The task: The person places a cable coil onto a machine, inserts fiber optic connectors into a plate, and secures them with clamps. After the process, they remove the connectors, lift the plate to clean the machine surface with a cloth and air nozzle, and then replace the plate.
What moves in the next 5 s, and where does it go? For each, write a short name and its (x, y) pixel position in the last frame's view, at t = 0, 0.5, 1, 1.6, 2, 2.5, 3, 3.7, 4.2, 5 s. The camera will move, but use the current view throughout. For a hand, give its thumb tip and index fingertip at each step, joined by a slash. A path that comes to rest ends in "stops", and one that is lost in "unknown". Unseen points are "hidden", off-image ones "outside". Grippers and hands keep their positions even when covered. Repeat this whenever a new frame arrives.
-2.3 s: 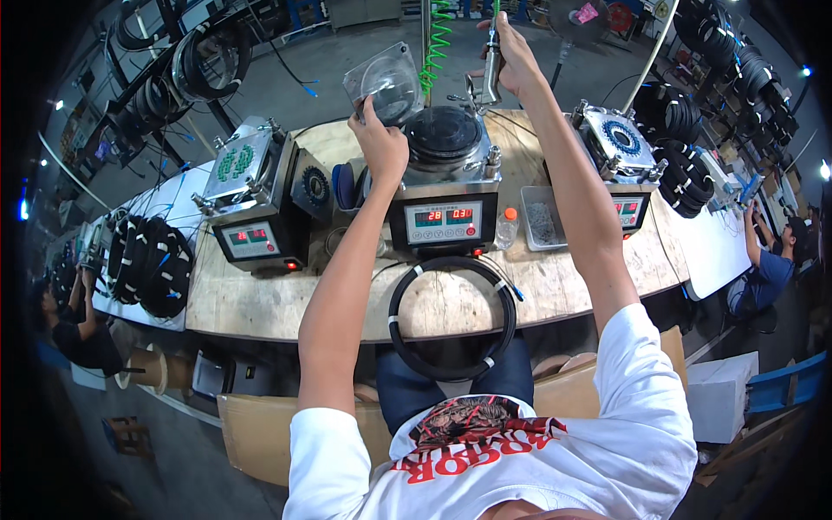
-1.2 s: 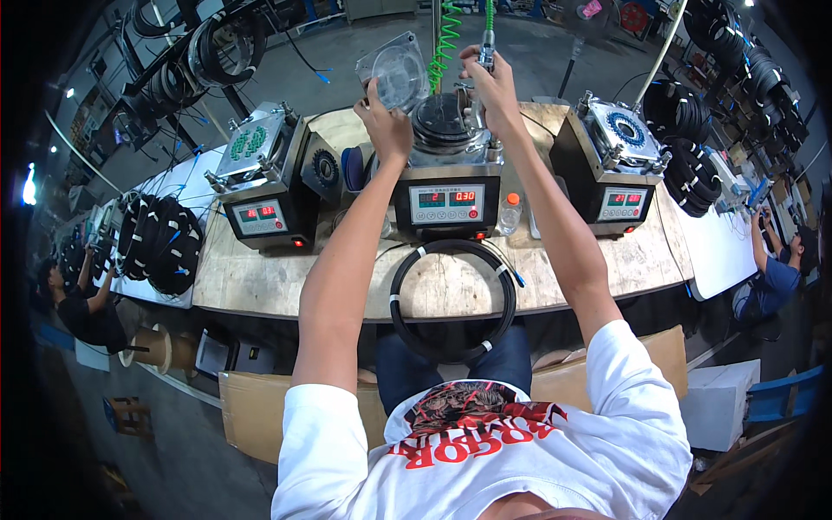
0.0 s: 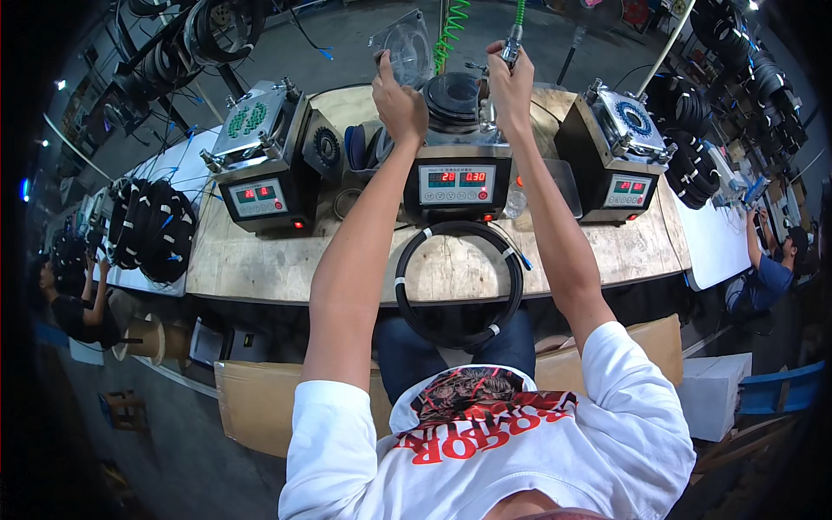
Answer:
metal air gun on green hose: (507, 62) (510, 58) (476, 53) (500, 35) (531, 53) (548, 74) (525, 64) (491, 67) (541, 66) (586, 100)
round black polishing pad: (455, 95) (455, 95) (455, 95) (455, 95) (455, 95) (455, 95) (466, 97) (419, 38) (441, 51) (457, 95)
left hand: (400, 88)/(387, 53) (401, 88)/(390, 52) (403, 90)/(393, 58) (404, 90)/(396, 61) (404, 85)/(395, 61) (454, 113)/(472, 92) (450, 96)/(471, 87) (409, 70)/(422, 44) (428, 76)/(445, 53) (455, 114)/(468, 101)
right hand: (497, 56)/(494, 55) (499, 50)/(497, 46) (474, 34)/(470, 30) (501, 19)/(498, 18) (523, 40)/(519, 37) (532, 59)/(528, 52) (512, 51)/(506, 47) (482, 56)/(479, 53) (534, 48)/(531, 44) (573, 81)/(566, 79)

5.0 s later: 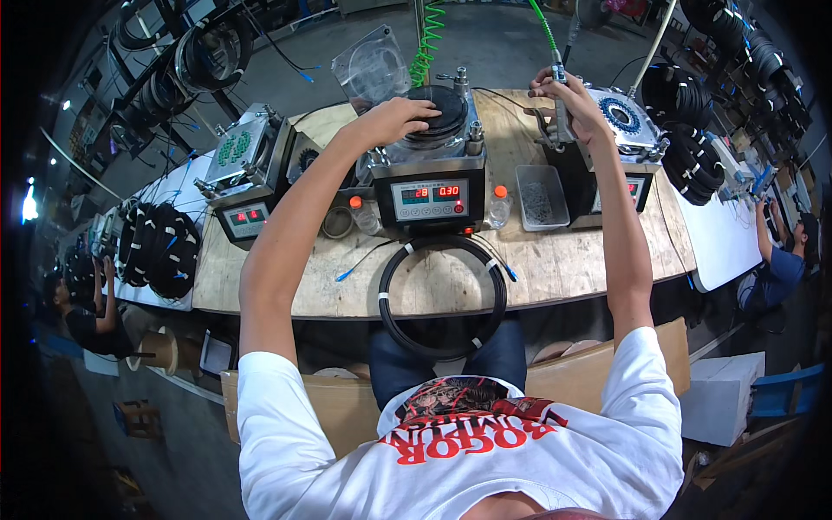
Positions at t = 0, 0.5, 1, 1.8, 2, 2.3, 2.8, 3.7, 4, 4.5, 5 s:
metal air gun on green hose: (560, 101) (534, 79) (477, 38) (448, 66) (395, 69) stops
clear bottle with orange cap: (498, 208) (498, 208) (498, 208) (498, 208) (498, 208) (498, 208) (514, 189) (422, 90) (406, 76) (438, 86) (450, 93)
left hand: (428, 129)/(442, 114) (427, 127)/(440, 111) (372, 95)/(369, 78) (375, 110)/(366, 81) (374, 109)/(367, 79) (373, 102)/(366, 76) (370, 104)/(364, 80) (383, 106)/(375, 87) (387, 108)/(378, 90) (383, 110)/(377, 89) (381, 111)/(380, 90)
right hand: (546, 83)/(539, 81) (524, 69)/(517, 68) (475, 42)/(486, 41) (447, 61)/(449, 60) (475, 70)/(473, 67) (516, 181)/(512, 160) (502, 198)/(515, 175) (436, 91)/(418, 85) (413, 74)/(400, 71) (444, 88)/(440, 87) (472, 103)/(467, 77)

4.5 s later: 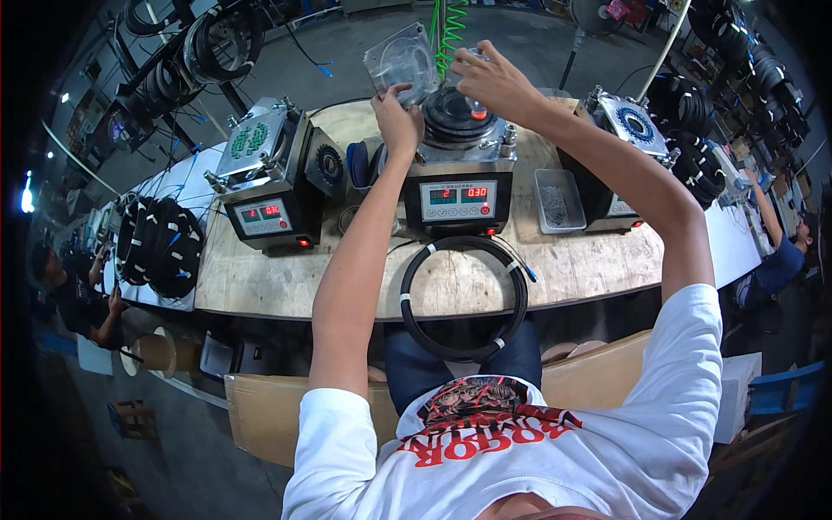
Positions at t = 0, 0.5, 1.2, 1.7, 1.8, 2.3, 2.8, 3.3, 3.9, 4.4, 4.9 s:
square metal plate with green connectors: (402, 66) (403, 68) (402, 62) (402, 68) (410, 68) (460, 78) (452, 84) (453, 104) (454, 112) stops
clear bottle with orange cap: (477, 88) (483, 96) (527, 200) stops
left hand: (411, 109)/(406, 87) (408, 110)/(408, 88) (399, 96)/(384, 84) (395, 94)/(383, 97) (398, 96)/(386, 100) (413, 99)/(439, 65) (412, 95)/(404, 81) (412, 121)/(408, 104) (404, 126)/(405, 113) (431, 140)/(420, 95) (442, 88)/(438, 71)
right hand: (476, 90)/(472, 90) (499, 107)/(495, 81) (523, 210)/(533, 183) (534, 148)/(538, 129) (531, 119)/(525, 109) (479, 71)/(477, 81) (490, 78)/(485, 76) (486, 98)/(487, 93) (496, 109)/(497, 110) (489, 137)/(489, 106) (467, 82)/(475, 72)

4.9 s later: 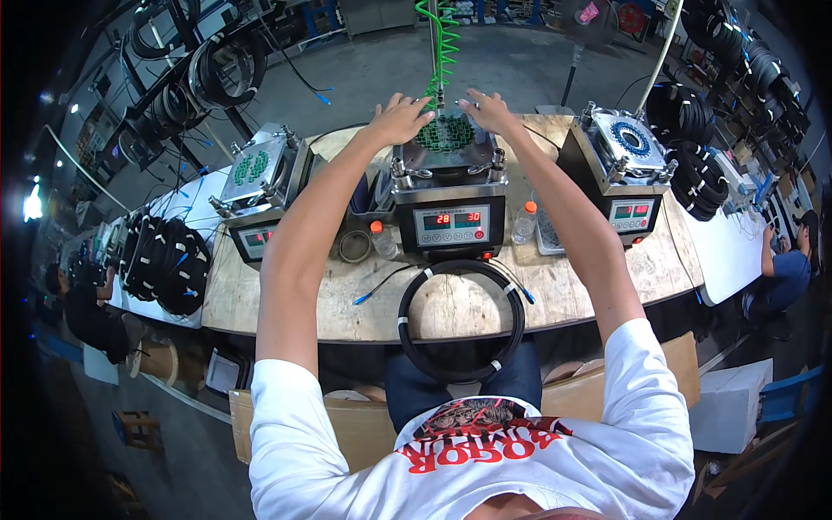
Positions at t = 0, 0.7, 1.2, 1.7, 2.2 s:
black cable coil with white tape: (462, 320) (462, 320) (462, 320) (459, 317) (499, 325)
left hand: (430, 115)/(427, 97) (400, 127)/(407, 106) (392, 275)/(395, 263) (403, 279)/(398, 273) (453, 302)/(439, 286)
right hand: (456, 106)/(465, 95) (488, 121)/(485, 112) (507, 265)/(505, 258) (486, 274)/(496, 265) (539, 297)/(556, 291)

